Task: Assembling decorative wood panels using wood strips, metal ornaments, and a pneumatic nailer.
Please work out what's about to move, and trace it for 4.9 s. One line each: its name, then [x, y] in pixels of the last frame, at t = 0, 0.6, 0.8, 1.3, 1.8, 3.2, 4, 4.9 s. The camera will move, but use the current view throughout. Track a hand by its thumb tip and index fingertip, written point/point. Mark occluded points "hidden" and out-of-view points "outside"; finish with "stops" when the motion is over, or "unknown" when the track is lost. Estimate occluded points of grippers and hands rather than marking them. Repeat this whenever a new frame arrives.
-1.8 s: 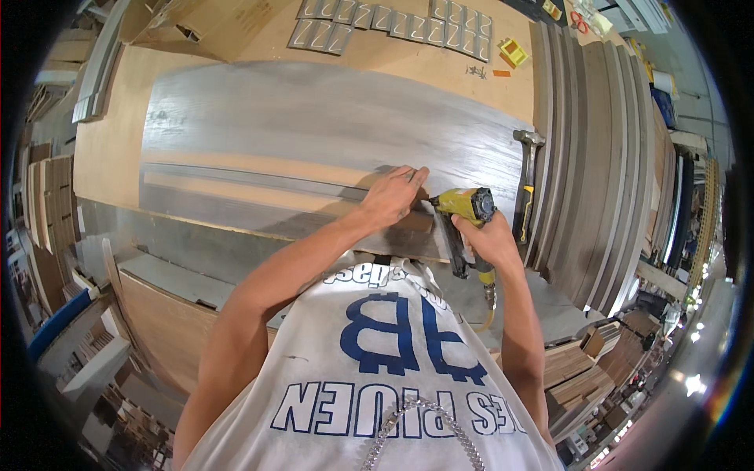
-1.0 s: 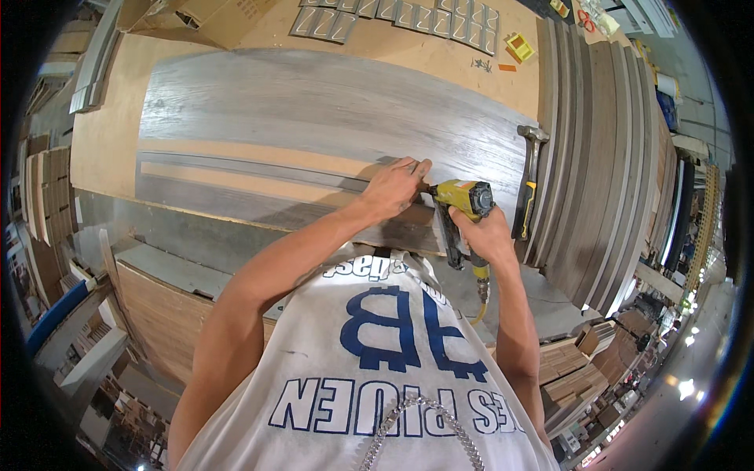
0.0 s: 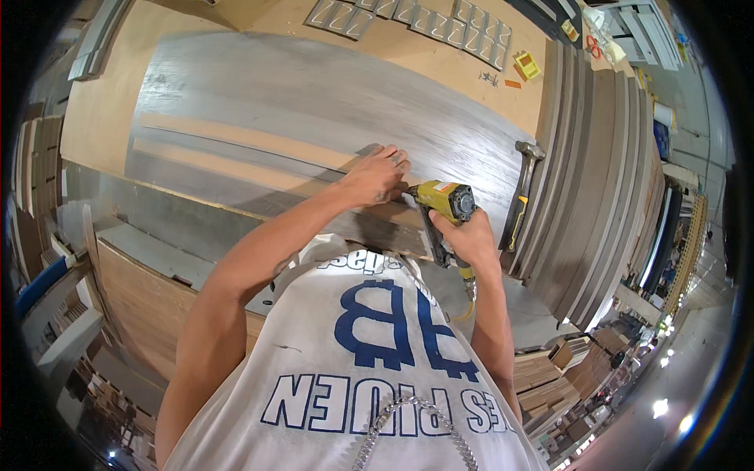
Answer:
yellow pneumatic nailer: [445, 208] [443, 206] [442, 208] [447, 196] [473, 196] [479, 181] stops
long wood strip: [280, 147] [277, 145] [276, 146] [278, 146] [286, 144] [221, 96] [257, 132] [243, 138]
long wood strip: [271, 178] [271, 178] [271, 178] [271, 178] [271, 178] [198, 129] [241, 154] [228, 160]
left hand: [397, 191]/[406, 171] [397, 195]/[403, 173] [398, 195]/[406, 170] [397, 197]/[406, 168] [397, 197]/[407, 170] [261, 161]/[264, 113] [203, 144]/[210, 121] [247, 153]/[248, 132]
right hand: [435, 216]/[445, 218] [432, 213]/[444, 217] [429, 212]/[441, 211] [434, 201]/[443, 201] [461, 200]/[475, 199] [387, 257]/[419, 214] [375, 187]/[376, 177] [389, 179]/[411, 173]

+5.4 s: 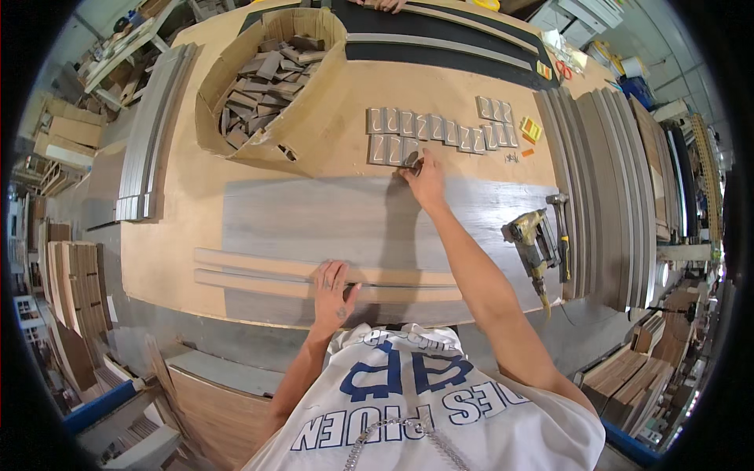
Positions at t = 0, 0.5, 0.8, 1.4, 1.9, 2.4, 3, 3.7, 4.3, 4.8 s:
small gray block with glue: [411, 153] [409, 152] [410, 153] [407, 152] [445, 201] [444, 240] [478, 300] [464, 310] stops
left hand: [357, 286]/[347, 266] [360, 286]/[344, 265] [361, 286]/[346, 264] [363, 285]/[345, 263] [360, 285]/[343, 263] [400, 301]/[403, 283] [408, 315]/[414, 293] [415, 317]/[419, 292] stops
right hand: [403, 170]/[425, 148] [405, 169]/[424, 145] [408, 167]/[430, 143] [402, 166]/[430, 139] [439, 212]/[475, 187] [454, 244]/[454, 221] [478, 313]/[487, 295] [455, 314]/[456, 294] stops

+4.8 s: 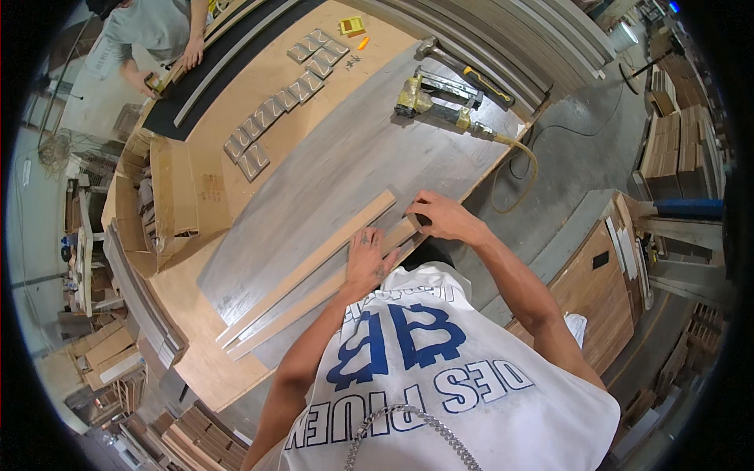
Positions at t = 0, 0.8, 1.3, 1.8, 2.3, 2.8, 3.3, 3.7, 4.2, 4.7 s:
yellow pneumatic nailer: [435, 100] [435, 100] [435, 100] [435, 100] [435, 100] [435, 100] [435, 100] [435, 100] [457, 176] [450, 225]
left hand: [395, 253]/[382, 232] [396, 254]/[381, 233] [412, 246]/[401, 211] [411, 242]/[400, 210] [413, 240]/[400, 209] [414, 240]/[402, 207] [417, 237]/[402, 204] [418, 238]/[403, 205] stops
right hand: [423, 231]/[411, 213] [426, 232]/[411, 213] [418, 244]/[418, 222] [421, 241]/[415, 220] [423, 244]/[412, 218] [424, 242]/[412, 218] [436, 253]/[423, 228] [433, 124]/[435, 94] [451, 184]/[464, 184] [448, 237]/[461, 231]

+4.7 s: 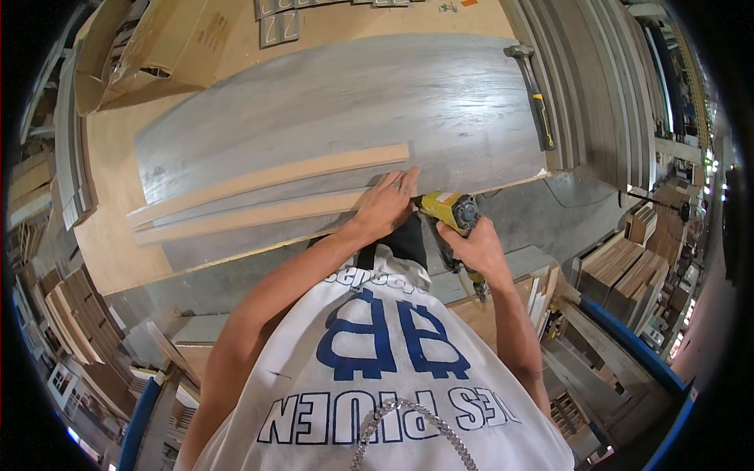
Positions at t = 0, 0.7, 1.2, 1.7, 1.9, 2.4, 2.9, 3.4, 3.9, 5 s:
yellow pneumatic nailer: [449, 217] [446, 216] [445, 206] [459, 213] [428, 220] [418, 222] [420, 218] [414, 209] [469, 133] [494, 112]
small gray block with glue: [289, 26] [289, 26] [289, 26] [289, 26] [289, 26] [289, 26] [289, 26] [289, 26] [289, 26] [364, 124]
small gray block with glue: [270, 31] [270, 31] [270, 31] [270, 31] [270, 31] [270, 31] [270, 31] [270, 31] [270, 31] [359, 100]
left hand: [408, 208]/[412, 168] [408, 205]/[415, 168] [408, 205]/[414, 168] [381, 209]/[376, 181] [381, 210]/[376, 182] [379, 213]/[377, 182] [383, 213]/[380, 181] [385, 214]/[380, 183] [363, 159]/[352, 132] [351, 143]/[352, 82]
right hand: [442, 227]/[451, 227] [438, 225]/[448, 227] [435, 214]/[445, 214] [449, 221]/[459, 225] [420, 231]/[431, 226] [408, 235]/[422, 229] [410, 228]/[426, 228] [406, 220]/[420, 219] [455, 154]/[474, 129] [423, 147]/[442, 119]

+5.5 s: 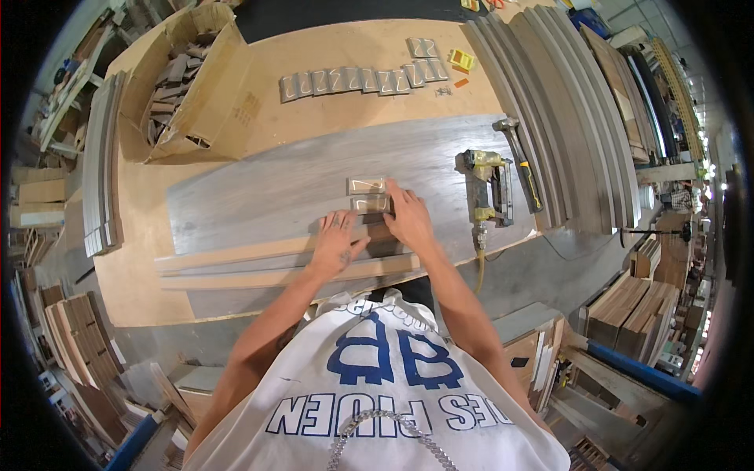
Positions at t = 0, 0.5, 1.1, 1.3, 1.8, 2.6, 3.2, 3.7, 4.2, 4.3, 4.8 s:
small gray block with glue: [371, 204] [415, 218] [416, 234] [415, 233] [416, 234] [404, 235] [411, 232] [409, 234] [410, 237] [410, 238] [410, 244]
left hand: [364, 240]/[353, 210] [375, 249]/[372, 225] [378, 247]/[375, 224] [377, 247]/[375, 223] [380, 248]/[380, 223] [377, 248]/[376, 223] [389, 246]/[406, 215] [391, 245]/[405, 216] [398, 245]/[406, 217] stops
right hand: [387, 215]/[394, 179] [434, 234]/[440, 201] [411, 244]/[418, 206] [410, 244]/[419, 205] [410, 245]/[417, 205] [411, 243]/[403, 222] [406, 239]/[419, 212] [405, 244]/[419, 217] [405, 248]/[420, 225] [405, 250]/[419, 226] [408, 259]/[422, 233]

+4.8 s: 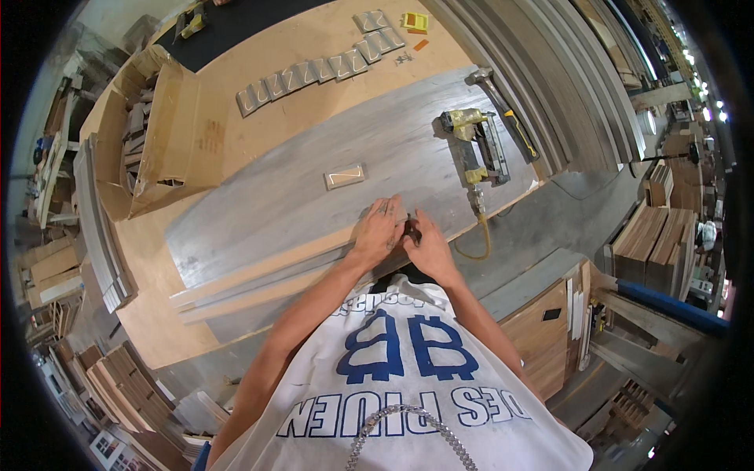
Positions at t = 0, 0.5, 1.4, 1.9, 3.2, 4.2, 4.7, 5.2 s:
yellow pneumatic nailer: [474, 144] [468, 151] [440, 220] [440, 223] [446, 220] [412, 230] [410, 224] [422, 210]
small gray block with glue: [406, 224] hidden hidden hidden [402, 226] hidden hidden [385, 222]
left hand: [399, 226]/[397, 197] [405, 223]/[396, 196] [402, 227]/[402, 194] [401, 227]/[402, 195] [392, 229]/[386, 194] [381, 236]/[374, 205] [383, 235]/[375, 205] [377, 234]/[367, 205]
right hand: [407, 239]/[417, 209] [467, 154]/[495, 130] [436, 232]/[446, 238] [437, 233]/[447, 242] [439, 230]/[450, 239] [412, 243]/[419, 243] [406, 237]/[420, 238] [415, 224]/[426, 222]

